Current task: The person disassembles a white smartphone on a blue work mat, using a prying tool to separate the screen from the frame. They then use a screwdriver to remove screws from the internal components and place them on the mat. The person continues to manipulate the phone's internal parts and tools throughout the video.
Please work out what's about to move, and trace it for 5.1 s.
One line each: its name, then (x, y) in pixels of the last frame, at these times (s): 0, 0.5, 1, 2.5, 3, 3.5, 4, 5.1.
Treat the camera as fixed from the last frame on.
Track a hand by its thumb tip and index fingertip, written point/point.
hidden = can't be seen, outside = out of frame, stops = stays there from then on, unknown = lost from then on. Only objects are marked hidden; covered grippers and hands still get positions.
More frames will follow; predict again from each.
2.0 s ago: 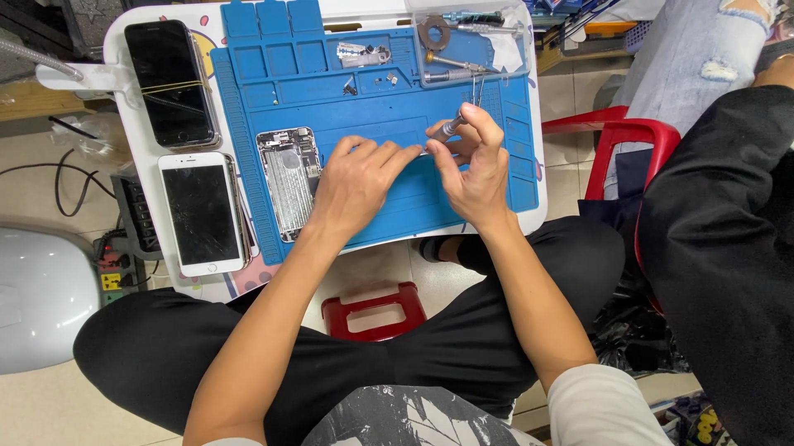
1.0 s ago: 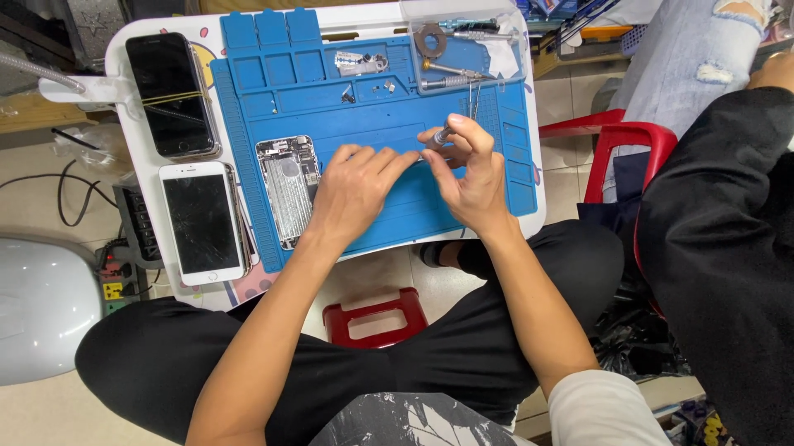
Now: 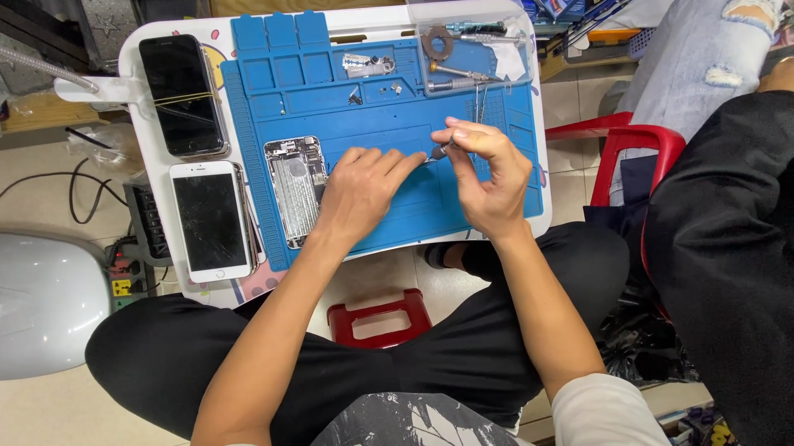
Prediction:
silver precision screwdriver: (442, 150) (447, 148) (444, 152) (451, 133) (467, 125) (456, 127) (452, 128) (449, 133)
left hand: (399, 165)/(420, 160) (399, 165)/(420, 160) (399, 165)/(419, 160) (397, 164)/(419, 158) (402, 168)/(418, 152) (408, 171)/(409, 168) stops
right hand: (447, 141)/(452, 142) (451, 146)/(456, 136) (436, 151)/(447, 146) (442, 149)/(474, 105) (449, 141)/(504, 91) (436, 146)/(491, 94) (431, 148)/(485, 97) (429, 150)/(482, 101)

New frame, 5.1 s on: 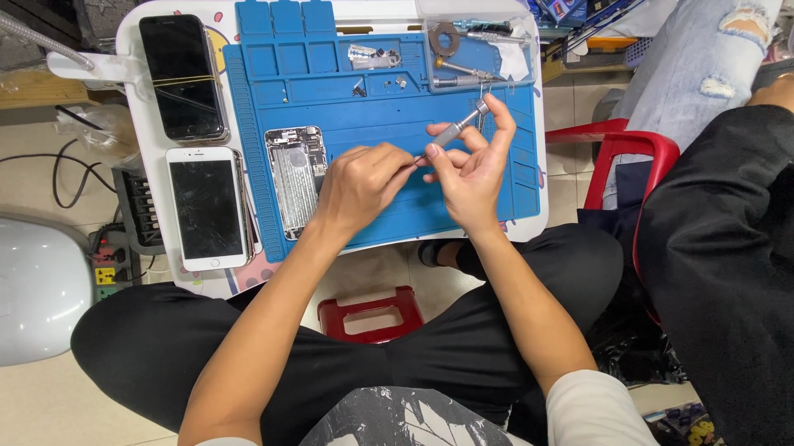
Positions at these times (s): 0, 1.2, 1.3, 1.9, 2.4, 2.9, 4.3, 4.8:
silver precision screwdriver: (455, 129) (517, 97) (523, 71) (485, 54) (478, 57) stops
metal tweezers: (481, 120) (481, 120) (481, 120) (481, 120) (481, 120) (551, 113) (569, 142) (557, 143)
right hand: (434, 145)/(490, 99) (490, 88)/(540, 90) (506, 58)/(536, 70) (481, 58)/(480, 46) (486, 99)/(487, 89) (476, 140)/(474, 130) (462, 151)/(461, 147) (465, 153)/(468, 147)

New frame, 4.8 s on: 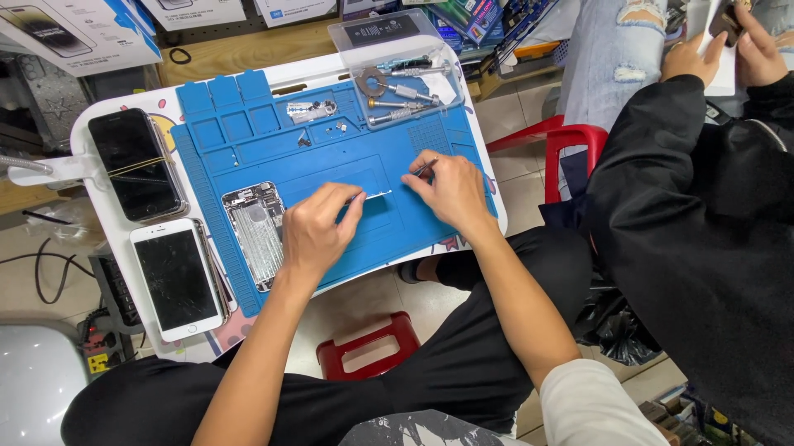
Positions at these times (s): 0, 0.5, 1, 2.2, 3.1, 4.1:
metal tweezers: (426, 171) (431, 169) (417, 183) (412, 181) (405, 177) (496, 137)
right hand: (411, 178)/(413, 171) (404, 177)/(404, 172) (386, 190)/(389, 185) (379, 187)/(380, 188) (377, 183)/(380, 191) (479, 132)/(477, 138)

